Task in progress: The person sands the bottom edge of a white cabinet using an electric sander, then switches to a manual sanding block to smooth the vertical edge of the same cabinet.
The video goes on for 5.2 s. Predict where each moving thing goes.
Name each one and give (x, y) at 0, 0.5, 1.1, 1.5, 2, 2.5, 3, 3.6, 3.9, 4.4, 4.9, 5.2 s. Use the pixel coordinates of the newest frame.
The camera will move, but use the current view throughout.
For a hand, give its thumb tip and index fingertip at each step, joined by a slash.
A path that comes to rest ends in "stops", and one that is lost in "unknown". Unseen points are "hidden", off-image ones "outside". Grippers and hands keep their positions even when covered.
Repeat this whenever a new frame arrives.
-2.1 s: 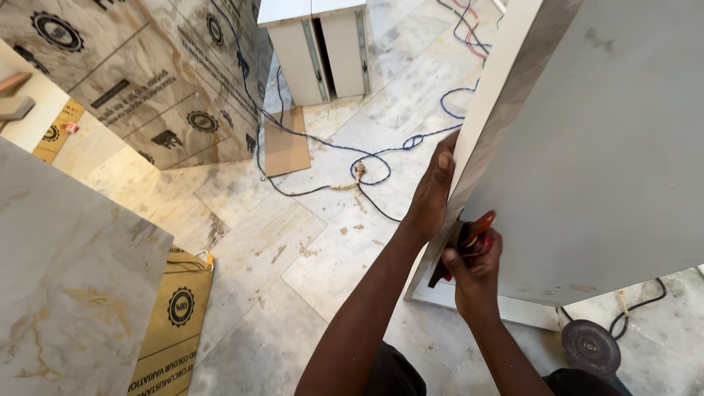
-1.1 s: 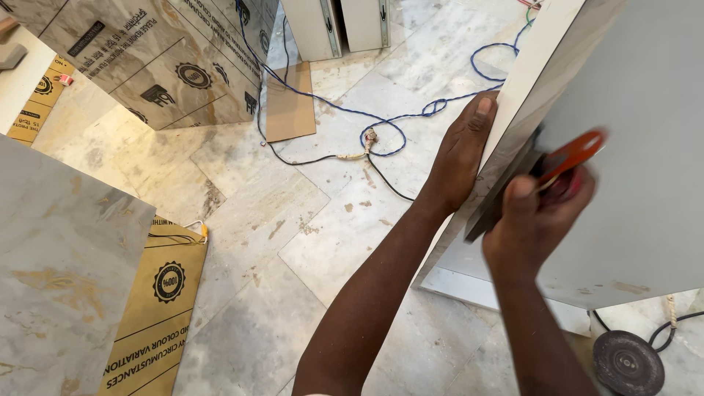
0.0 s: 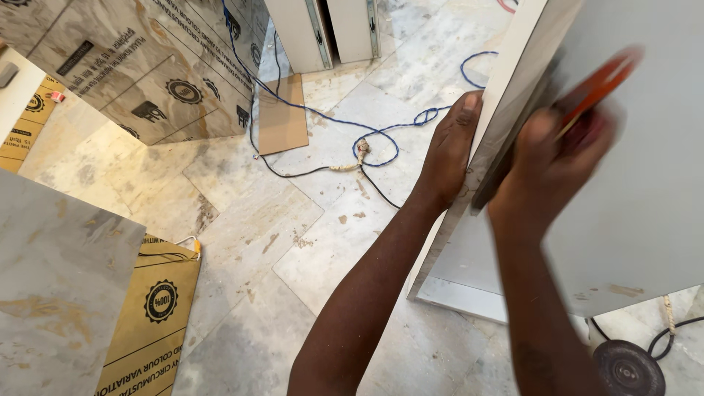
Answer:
small metal hand plane with orange blade: (548, 123) (536, 147) (479, 227) (491, 212) (557, 109) (459, 256) (603, 73) (649, 5) (517, 179) (487, 278) (519, 299) (531, 300)
large white cabinet panel with marble-pattern edge: (588, 176) (589, 172) (584, 165) (578, 172) (597, 170) (596, 157) (620, 159) (660, 144) (651, 125) (677, 144) (669, 150) (680, 151)
left hand: (468, 94)/(501, 91) (471, 88)/(504, 85) (476, 92)/(507, 96) (475, 90)/(508, 91) (471, 95)/(502, 93) (471, 101)/(500, 105) (470, 127)/(477, 152) (464, 136)/(468, 158) (462, 141)/(467, 162) (478, 187)/(475, 139) (470, 187)/(446, 149) (465, 206)/(447, 145)
right hand: (535, 129)/(560, 119) (529, 153)/(552, 141) (487, 212)/(495, 207) (509, 193)/(511, 191) (569, 121)/(554, 123) (470, 232)/(468, 238) (622, 70)/(600, 87) (678, 4)/(641, 30) (535, 154)/(531, 159) (496, 258)/(491, 266) (535, 276)/(526, 281) (549, 275)/(536, 280)

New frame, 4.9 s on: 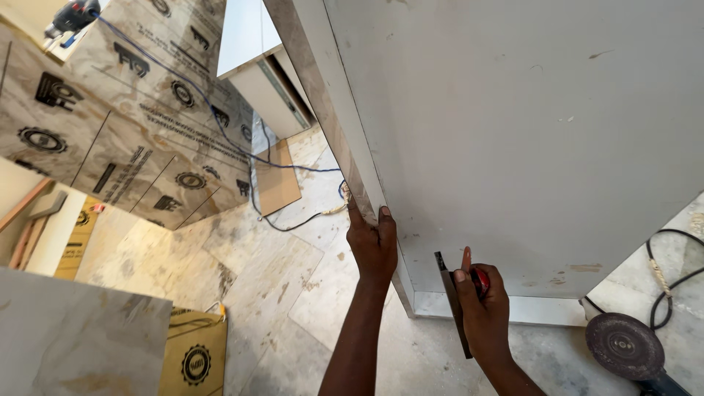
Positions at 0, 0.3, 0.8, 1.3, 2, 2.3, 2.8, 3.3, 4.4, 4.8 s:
small metal hand plane with orange blade: (459, 295) (465, 293) (449, 303) (442, 294) (448, 230) (460, 101) outside outside (310, 20) (350, 208)
large white cabinet panel with marble-pattern edge: (512, 148) (515, 148) (496, 147) (482, 121) (493, 75) (569, 19) outside outside (433, 90) (432, 110)
left hand: (384, 213)/(358, 189) (380, 229)/(352, 188) (365, 216)/(344, 190) (358, 209)/(322, 164) (174, 4)/outside (290, 69)/outside outside outside outside outside
right hand: (462, 271)/(464, 278) (470, 268)/(469, 275) (453, 276)/(453, 284) (445, 273)/(447, 279) (467, 206)/(458, 203) (513, 27)/(486, 52) unknown

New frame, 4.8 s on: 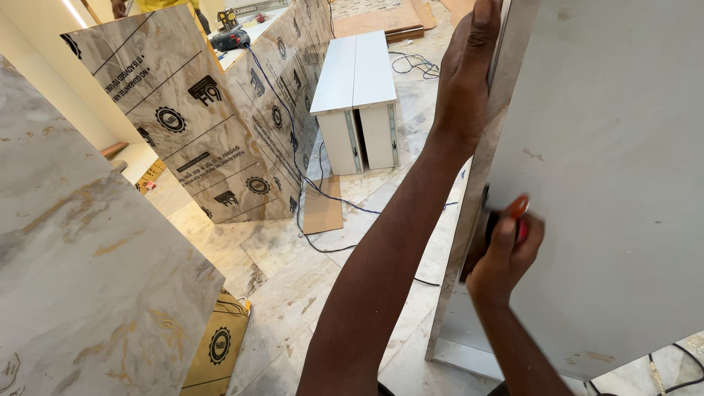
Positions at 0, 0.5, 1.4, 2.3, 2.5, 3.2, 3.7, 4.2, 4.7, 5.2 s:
small metal hand plane with orange blade: (487, 231) (484, 275) (436, 373) outside outside (482, 390) (499, 389) (504, 386) (487, 320) (486, 300)
large white cabinet panel with marble-pattern edge: (588, 192) (600, 211) (550, 192) (585, 249) (594, 245) (616, 224) (609, 186) (571, 258) (579, 273) (581, 267)
left hand: (477, 20)/(511, 19) (487, 34)/(517, 34) (488, 165)/(460, 113) (524, 164)/(516, 167) (527, 160)/(515, 170) (536, 229)/(493, 167) (490, 282)/(459, 234) (488, 306)/(469, 248) (476, 285)/(471, 236) (466, 277)/(476, 240)
right hand: (511, 217)/(513, 208) (502, 262)/(500, 260) (445, 333)/(426, 344) (443, 379)/(414, 390) (453, 380)/(423, 388) (516, 368)/(484, 360) (548, 395)/(525, 373) (538, 387)/(521, 376) (500, 319)/(500, 315) (489, 284)/(487, 284)

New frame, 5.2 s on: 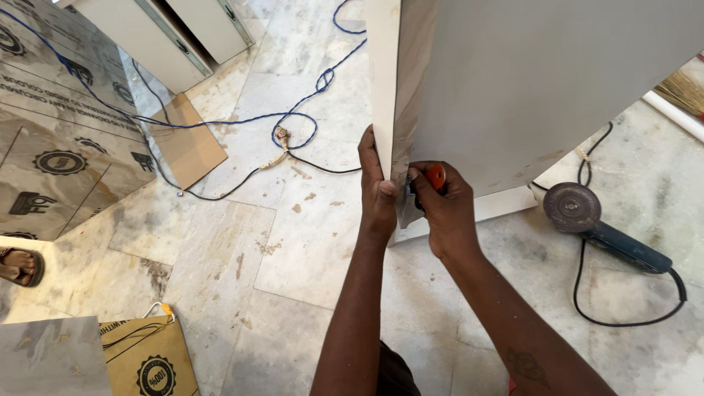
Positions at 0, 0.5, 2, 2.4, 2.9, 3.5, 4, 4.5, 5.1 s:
small metal hand plane with orange blade: (418, 190) (424, 180) (413, 211) (424, 183) (416, 194) (416, 195) (418, 186) (415, 186) (417, 197)
large white cabinet panel with marble-pattern edge: (506, 93) (487, 104) (497, 96) (496, 99) (492, 101) (486, 99) (485, 97) (481, 90) (494, 99)
left hand: (382, 186)/(375, 125) (370, 163)/(385, 142) (366, 162)/(385, 145) (368, 162)/(383, 145) (368, 160)/(384, 143) (365, 163)/(381, 145) (364, 159)/(380, 140) (362, 158)/(379, 142) (368, 158)/(384, 140)
right hand: (413, 171)/(411, 171) (421, 161)/(424, 167) (409, 184)/(411, 194) (419, 168)/(425, 174) (412, 183)/(420, 173) (403, 230)/(414, 183) (403, 218)/(411, 178) (401, 217)/(407, 179) (402, 224)/(410, 187)

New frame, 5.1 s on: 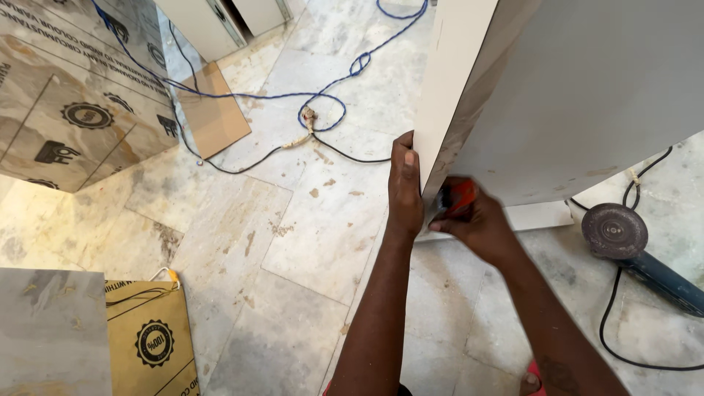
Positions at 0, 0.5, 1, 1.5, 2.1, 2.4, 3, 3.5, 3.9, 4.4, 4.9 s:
small metal hand plane with orange blade: (449, 200) (431, 232) (438, 217) (454, 199) (452, 205) (442, 210) (469, 156) (452, 186) (455, 184) (503, 94) (438, 216)
large white cabinet panel with marble-pattern edge: (556, 105) (546, 118) (535, 124) (531, 129) (524, 129) (523, 128) (536, 112) (550, 94) (548, 91) (558, 87) (555, 85)
left hand: (406, 154)/(423, 137) (399, 156)/(421, 143) (396, 158)/(419, 147) (398, 158)/(421, 149) (399, 155)/(421, 148) (396, 152)/(419, 146) (395, 154)/(420, 149) stops
right hand: (430, 227)/(442, 190) (415, 243)/(426, 214) (421, 237)/(434, 204) (436, 229)/(447, 197) (437, 234)/(447, 199) (427, 236)/(439, 201) (446, 199)/(458, 151) (428, 209)/(442, 163) (433, 213)/(449, 171) (469, 165)/(492, 105) (420, 234)/(433, 195)

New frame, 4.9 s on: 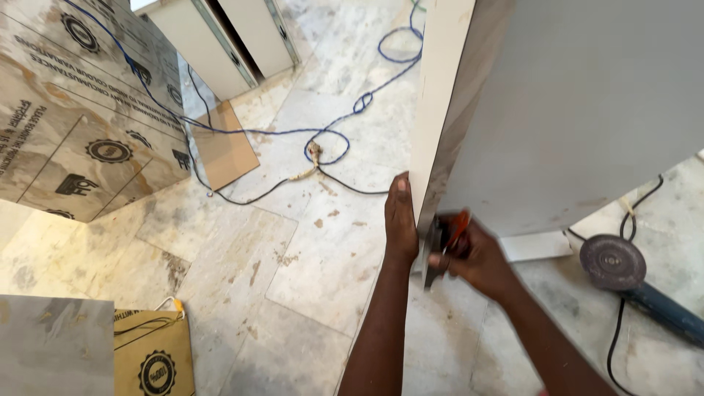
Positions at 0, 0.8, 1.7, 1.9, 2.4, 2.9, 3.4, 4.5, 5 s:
small metal hand plane with orange blade: (444, 241) (460, 209) (466, 197) (455, 213) (466, 199) (440, 254) (437, 253) (454, 244) (441, 275)
large white cabinet panel with marble-pattern edge: (550, 121) (554, 117) (532, 131) (532, 138) (528, 137) (535, 150) (530, 154) (478, 191) (497, 184)
right hand: (427, 257)/(439, 220) (440, 237)/(454, 198) (449, 234)/(459, 189) (436, 240)/(450, 201) (446, 237)/(458, 194) (424, 272)/(435, 240) (421, 268)/(431, 240) (440, 267)/(445, 239) (425, 284)/(432, 263)

